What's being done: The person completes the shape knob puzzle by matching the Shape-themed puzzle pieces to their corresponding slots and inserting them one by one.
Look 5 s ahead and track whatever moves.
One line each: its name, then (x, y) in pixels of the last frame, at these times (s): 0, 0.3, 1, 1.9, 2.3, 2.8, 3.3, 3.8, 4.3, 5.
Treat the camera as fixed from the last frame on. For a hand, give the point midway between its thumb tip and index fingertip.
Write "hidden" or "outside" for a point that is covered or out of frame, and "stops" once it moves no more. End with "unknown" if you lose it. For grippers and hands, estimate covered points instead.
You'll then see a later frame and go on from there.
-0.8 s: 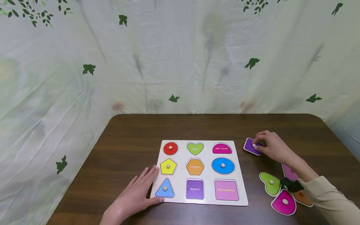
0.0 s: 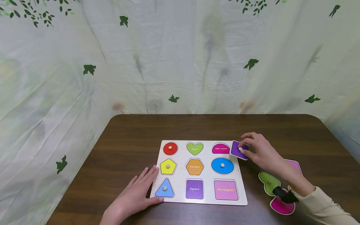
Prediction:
purple square puzzle piece: (240, 150) (233, 155) (217, 167) (198, 184) (195, 188) stops
right hand: (235, 151) (229, 156) (212, 168) (193, 185) (189, 190) (187, 190) (194, 183) (217, 175) (241, 175) (262, 182)

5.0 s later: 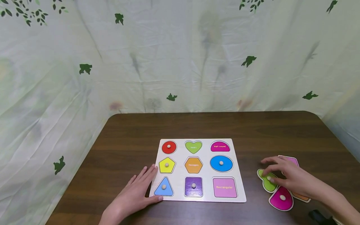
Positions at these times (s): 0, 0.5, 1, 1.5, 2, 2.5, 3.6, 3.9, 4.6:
green heart puzzle piece: (268, 181) (268, 180) (265, 179) (253, 169) (238, 163) (225, 157) (203, 147) (199, 145) (193, 147)
right hand: (260, 179) (262, 181) (260, 178) (248, 169) (233, 165) (220, 158) (198, 147) (193, 146) (188, 146)

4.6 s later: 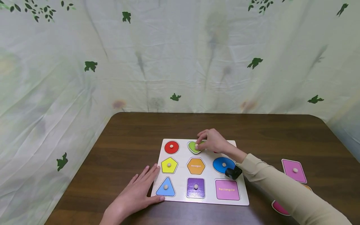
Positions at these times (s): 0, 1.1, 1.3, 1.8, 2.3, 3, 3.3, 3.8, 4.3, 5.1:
orange hexagon puzzle piece: (308, 187) (308, 187) (308, 187) (308, 187) (308, 187) (308, 187) (308, 187) (311, 195) (309, 190) (280, 171)
right hand: (191, 147) (198, 146) (202, 148) (221, 151) (242, 158) (276, 175) (287, 184) (297, 195) (296, 192) (268, 176)

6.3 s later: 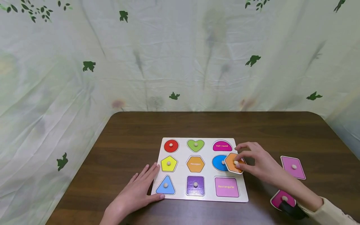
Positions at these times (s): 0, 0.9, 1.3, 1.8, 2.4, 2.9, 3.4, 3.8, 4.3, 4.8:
orange hexagon puzzle piece: (235, 163) (210, 161) (201, 161) (196, 163) stops
right hand: (229, 165) (204, 163) (196, 162) (190, 164) (190, 164) (206, 160) (226, 157) (243, 161) (265, 179) (280, 198)

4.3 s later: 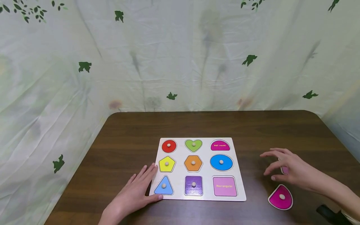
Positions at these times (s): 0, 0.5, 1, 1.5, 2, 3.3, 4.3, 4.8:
magenta half-round puzzle piece: (281, 198) (281, 198) (281, 199) (276, 195) (262, 187) (238, 165) (226, 146) (222, 144)
right hand: (263, 178) (277, 196) (275, 199) (272, 196) (258, 188) (233, 167) (222, 148) (219, 145)

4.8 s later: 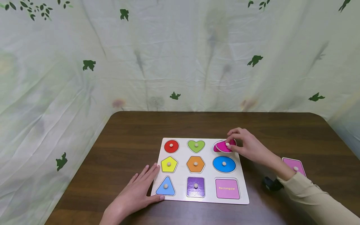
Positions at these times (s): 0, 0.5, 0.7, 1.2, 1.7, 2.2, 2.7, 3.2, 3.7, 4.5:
right hand: (222, 146) (222, 146) (221, 147) (219, 146) (218, 147) (217, 147) (217, 147) (217, 147) (229, 144) (262, 149)

